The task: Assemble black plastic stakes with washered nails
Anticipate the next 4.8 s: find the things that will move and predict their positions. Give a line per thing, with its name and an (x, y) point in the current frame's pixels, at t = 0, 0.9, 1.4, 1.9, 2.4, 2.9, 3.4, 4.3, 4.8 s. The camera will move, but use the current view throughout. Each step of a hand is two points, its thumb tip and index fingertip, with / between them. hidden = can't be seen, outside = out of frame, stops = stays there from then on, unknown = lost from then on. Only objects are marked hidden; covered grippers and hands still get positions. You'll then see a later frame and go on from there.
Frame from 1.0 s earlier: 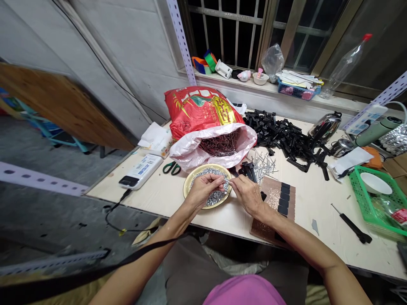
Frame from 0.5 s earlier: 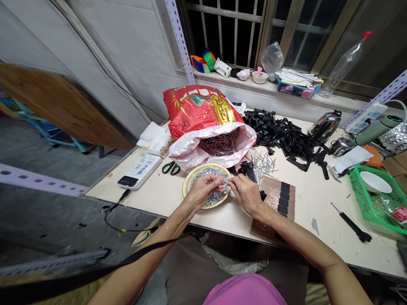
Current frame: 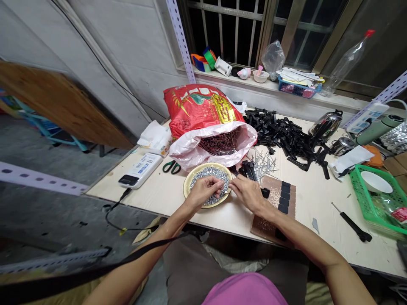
black plastic stake with nail tip: (259, 191) (264, 191) (259, 188) (275, 201) (265, 212) (255, 224) (254, 228) (233, 227) (253, 214)
left hand: (228, 183)/(221, 188) (236, 184)/(231, 183) (217, 172)/(216, 175) unknown
right hand: (228, 184)/(230, 189) (239, 185)/(235, 186) (249, 182)/(244, 183) (267, 194)/(262, 194) (266, 190)/(263, 189) (268, 188)/(261, 186) (271, 190)/(263, 189) (263, 197)/(261, 201) (266, 199)/(263, 204)

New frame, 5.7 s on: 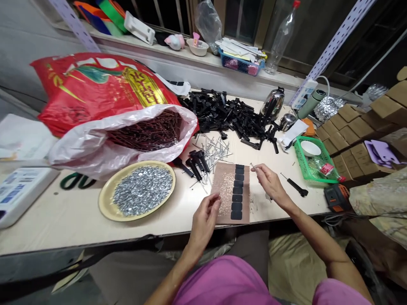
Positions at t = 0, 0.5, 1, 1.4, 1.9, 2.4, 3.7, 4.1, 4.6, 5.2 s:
black plastic stake with nail tip: (266, 182) (266, 182) (264, 186) (263, 188) (262, 189) (262, 188) (261, 188) (262, 178) (261, 193) (261, 188)
left hand: (220, 201)/(220, 195) (228, 209)/(231, 198) (228, 208)/(232, 197) (227, 208)/(232, 198) (226, 208)/(232, 198) (227, 208)/(232, 197) (228, 207)/(233, 197) (227, 208)/(233, 199) (227, 207)/(233, 199) (225, 204)/(228, 198)
right hand: (255, 169)/(251, 172) (248, 180)/(247, 183) (244, 184)/(244, 188) (243, 188)/(242, 189) (245, 187)/(242, 184) (254, 185)/(247, 185) (243, 192)/(242, 194) (247, 183)/(246, 185) (244, 195)/(244, 197) (245, 188)/(244, 190)

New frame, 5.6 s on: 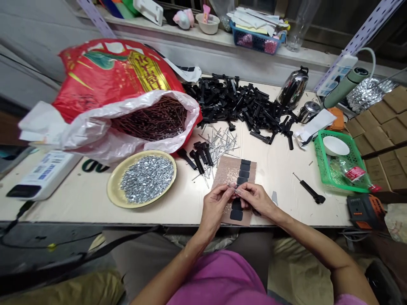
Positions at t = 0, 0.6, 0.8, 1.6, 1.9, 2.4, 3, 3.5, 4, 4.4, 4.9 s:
black plastic stake with nail tip: (249, 204) (210, 209) (202, 221) (214, 230) (212, 232) (205, 221) (200, 212) (193, 225) (202, 228) (201, 229) (207, 227)
left hand: (234, 188)/(235, 188) (226, 189)/(231, 188) (230, 191)/(237, 190) (240, 190)/(234, 192) (241, 190)/(230, 195) (232, 179)/(231, 186) (217, 177)/(215, 181) (215, 188)/(220, 184) (223, 191)/(224, 188) (227, 195)/(229, 193) (228, 195)/(226, 192)
right hand: (236, 189)/(236, 196) (236, 184)/(229, 180) (240, 184)/(236, 185) (240, 179)/(232, 177) (238, 184)/(240, 188) (246, 164)/(246, 172) (234, 171)/(231, 173) (228, 178)/(225, 180) (227, 185)/(222, 185) (226, 190)/(221, 189) (226, 184)/(224, 185)

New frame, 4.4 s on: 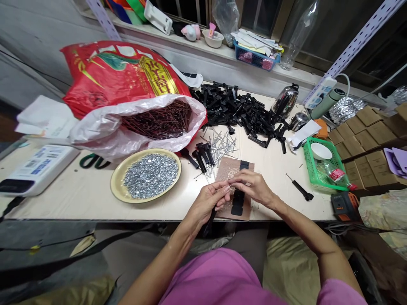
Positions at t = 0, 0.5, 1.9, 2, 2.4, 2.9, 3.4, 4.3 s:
right hand: (232, 183)/(226, 184) (233, 179)/(229, 181) (229, 183)/(225, 184) (231, 180)/(225, 182) (234, 181)/(225, 181) (234, 183)/(228, 184) (234, 187)/(230, 187) (227, 185)/(235, 187)

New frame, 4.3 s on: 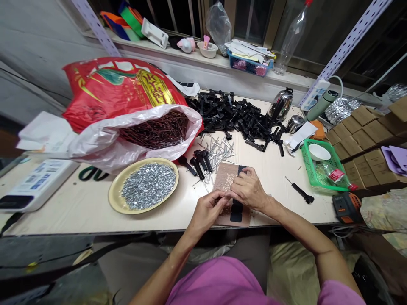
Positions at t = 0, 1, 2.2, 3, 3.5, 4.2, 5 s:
black plastic stake with nail tip: hidden (266, 174) (264, 185) hidden hidden hidden hidden
left hand: (232, 197)/(231, 200) (229, 198)/(226, 186) (223, 208)/(225, 194) (178, 187)/(186, 188) (204, 173)/(205, 178) (151, 178)/(155, 180) (142, 169)/(142, 172)
right hand: (224, 191)/(232, 193) (254, 170)/(253, 175) (250, 185)/(250, 191) (213, 227)/(211, 234) (221, 165)/(216, 165) (191, 161)/(187, 163) (167, 172)/(160, 171)

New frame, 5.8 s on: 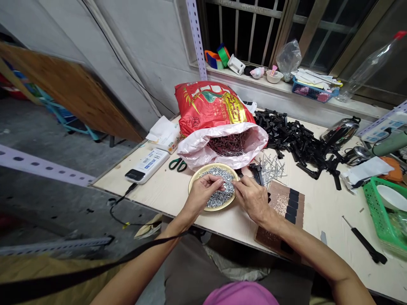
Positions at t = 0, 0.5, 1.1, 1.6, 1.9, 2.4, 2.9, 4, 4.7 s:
black plastic stake with nail tip: (259, 192) (265, 194) (267, 193) (267, 193) (267, 194) (265, 194) (267, 194) (267, 196) (263, 199)
left hand: (226, 180)/(221, 181) (229, 182)/(226, 181) (232, 182)/(228, 181) (233, 183)/(229, 182) (233, 183)/(228, 183) (232, 182)/(229, 181) (234, 184)/(229, 186) stops
right hand: (235, 186)/(229, 183) (237, 183)/(237, 187) (236, 183)/(239, 187) (237, 183)/(237, 184) (235, 184)/(238, 186) (234, 185)/(234, 186) (238, 185)/(237, 190) (238, 186)/(239, 190) (234, 190)/(234, 187)

